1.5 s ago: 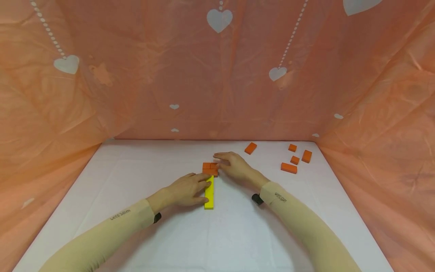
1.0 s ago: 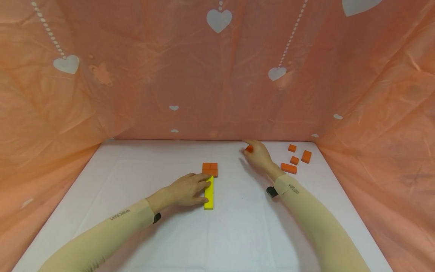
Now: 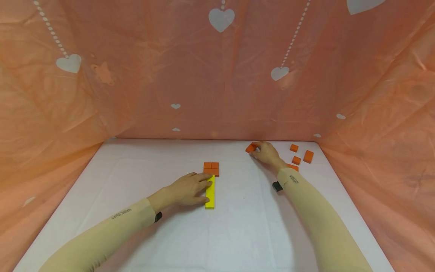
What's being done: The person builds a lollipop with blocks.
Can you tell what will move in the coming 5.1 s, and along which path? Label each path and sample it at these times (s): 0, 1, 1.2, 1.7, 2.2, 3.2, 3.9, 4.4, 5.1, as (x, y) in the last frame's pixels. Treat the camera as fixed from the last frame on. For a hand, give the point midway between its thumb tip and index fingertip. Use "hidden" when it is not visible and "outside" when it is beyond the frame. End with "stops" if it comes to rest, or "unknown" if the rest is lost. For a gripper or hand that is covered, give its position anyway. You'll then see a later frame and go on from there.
orange rectangular block: (251, 148) (217, 149) (209, 153) (199, 160) stops
right hand: (249, 148) (215, 149) (207, 152) (197, 161) (196, 158) (197, 159) (197, 159) (197, 159) (209, 147)

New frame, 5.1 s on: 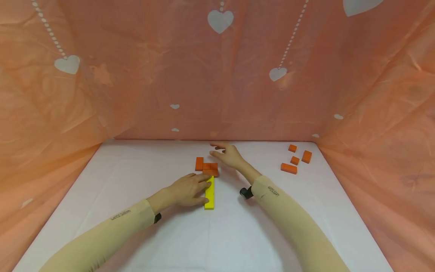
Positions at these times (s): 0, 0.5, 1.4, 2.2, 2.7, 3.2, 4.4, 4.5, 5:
orange rectangular block: (289, 168) (289, 168) (289, 168) (287, 169) (267, 167) (240, 164) (223, 165) stops
right hand: (208, 148) (248, 145) (290, 166) (286, 170) (266, 168) (238, 166) (222, 166) stops

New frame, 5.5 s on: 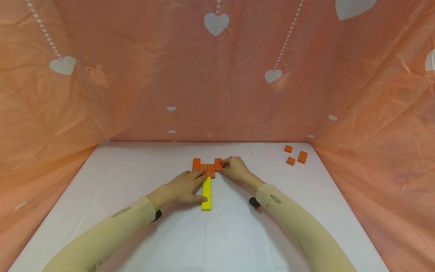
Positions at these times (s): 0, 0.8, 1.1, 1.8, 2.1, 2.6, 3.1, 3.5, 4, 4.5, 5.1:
small orange square block: (291, 161) (291, 161) (291, 161) (291, 161) (291, 161) (290, 161) (290, 161) (289, 161) (272, 152) (247, 147) (218, 151)
right hand: (217, 167) (217, 167) (219, 162) (266, 150) (285, 154) (291, 161) (290, 162) (289, 161) (272, 153) (246, 147) (216, 151)

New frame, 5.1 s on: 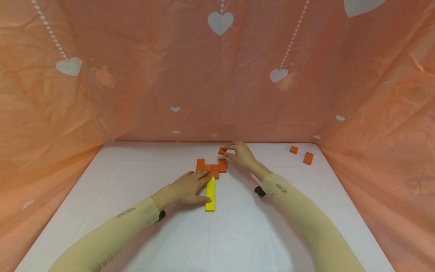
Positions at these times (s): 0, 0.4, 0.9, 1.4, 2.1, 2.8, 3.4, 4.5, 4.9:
small orange square block: (222, 151) (212, 155) (208, 160) stops
right hand: (220, 152) (210, 156) (207, 160) (206, 159) (206, 160) (206, 161) (213, 150) (288, 145) (291, 150)

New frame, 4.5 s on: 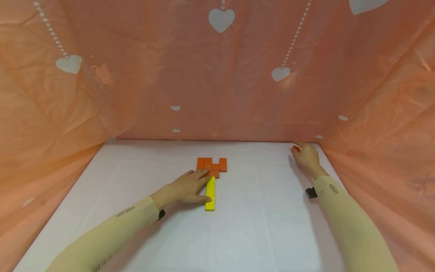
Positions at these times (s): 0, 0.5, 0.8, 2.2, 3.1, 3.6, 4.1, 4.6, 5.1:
small orange square block: (296, 148) (296, 150) (293, 151) (259, 148) (224, 154) (217, 157) (216, 160) stops
right hand: (290, 145) (292, 150) (291, 151) (258, 149) (222, 155) (214, 158) (213, 159) (212, 160) (216, 158)

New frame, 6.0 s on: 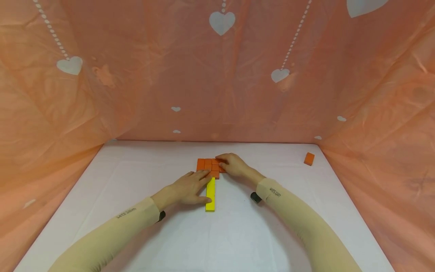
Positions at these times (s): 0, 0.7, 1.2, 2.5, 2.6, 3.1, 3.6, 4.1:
orange rectangular block: (309, 159) (309, 159) (309, 159) (310, 158) (310, 158) (310, 158) (307, 158) (297, 152)
right hand: (215, 161) (218, 158) (254, 144) (308, 159) (307, 159) (307, 159) (306, 161) (296, 153)

